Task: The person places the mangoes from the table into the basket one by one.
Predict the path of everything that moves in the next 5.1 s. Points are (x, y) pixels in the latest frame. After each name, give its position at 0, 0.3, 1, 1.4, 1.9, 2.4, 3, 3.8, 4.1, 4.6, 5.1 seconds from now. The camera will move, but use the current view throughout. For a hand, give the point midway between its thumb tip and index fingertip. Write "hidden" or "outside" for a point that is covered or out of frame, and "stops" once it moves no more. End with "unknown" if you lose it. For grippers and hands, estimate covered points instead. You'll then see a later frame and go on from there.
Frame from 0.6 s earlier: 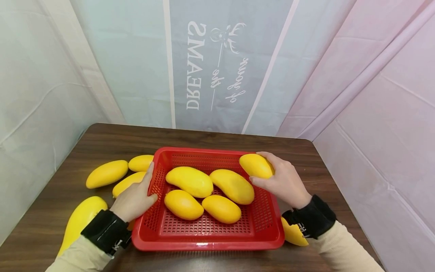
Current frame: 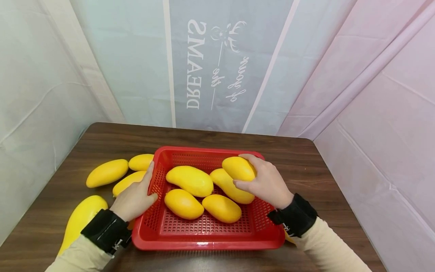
small yellow mango: (239, 169) (228, 173) (216, 182) (210, 187) (204, 197) (202, 206) (200, 217) (201, 223) stops
right hand: (240, 170) (229, 174) (216, 183) (209, 190) (203, 200) (203, 209) (201, 219) (201, 225) (202, 227) stops

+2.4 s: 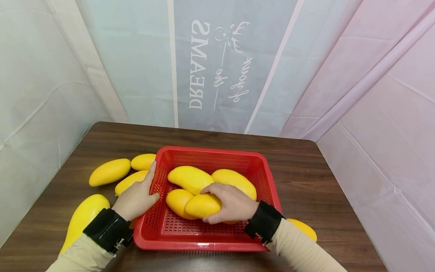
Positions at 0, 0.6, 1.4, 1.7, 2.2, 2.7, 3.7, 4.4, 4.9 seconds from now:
small yellow mango: (203, 206) (201, 217) (203, 223) stops
right hand: (205, 209) (203, 219) (203, 225) (203, 228) (203, 230) (202, 230) (202, 230) (201, 228) (210, 219)

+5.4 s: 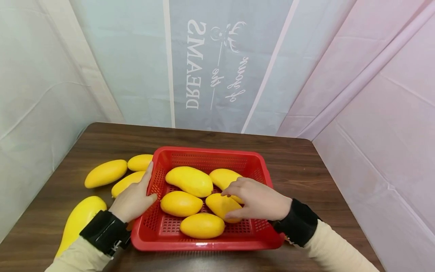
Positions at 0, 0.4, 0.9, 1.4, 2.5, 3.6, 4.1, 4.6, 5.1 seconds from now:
small yellow mango: (299, 227) (299, 227) (299, 227) (299, 227) (294, 228) (291, 228) (290, 229) (290, 230) (291, 225)
right hand: (228, 210) (247, 211) (269, 213) (286, 213) (283, 228) (282, 233) (282, 234) (284, 236) (287, 232)

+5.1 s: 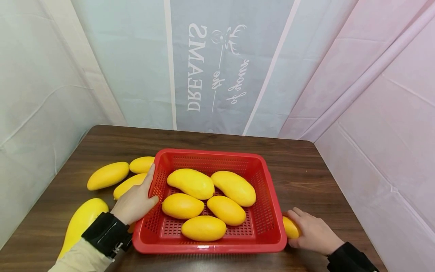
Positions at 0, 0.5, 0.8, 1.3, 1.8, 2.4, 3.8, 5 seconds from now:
small yellow mango: (292, 228) (294, 216) (294, 207) (292, 189) (287, 185) (275, 178) (232, 178) (206, 197)
right hand: (289, 234) (293, 219) (294, 208) (292, 189) (288, 184) (275, 179) (230, 177) (202, 200)

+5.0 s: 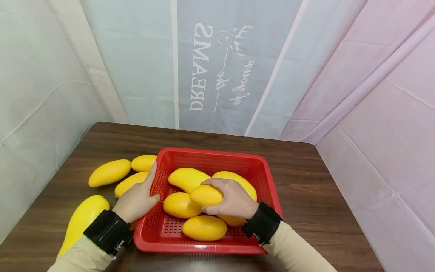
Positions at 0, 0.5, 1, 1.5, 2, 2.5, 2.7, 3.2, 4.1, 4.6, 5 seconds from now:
small yellow mango: (207, 196) (195, 203) (176, 220) (170, 225) stops
right hand: (204, 200) (190, 207) (172, 224) (167, 229) (169, 228) (168, 227) (167, 227) (167, 229) (173, 229) (166, 228) (165, 228)

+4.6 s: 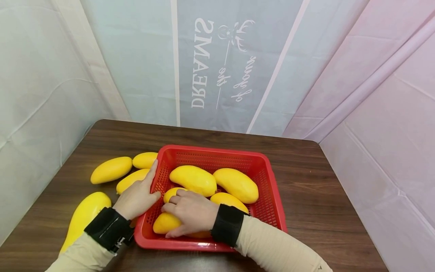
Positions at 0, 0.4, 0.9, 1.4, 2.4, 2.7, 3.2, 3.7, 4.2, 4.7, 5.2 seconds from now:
right hand: (166, 226) (165, 226) (165, 226) (174, 214) (217, 195) (224, 197) (236, 198) (248, 194) (260, 186) (270, 183) (269, 187)

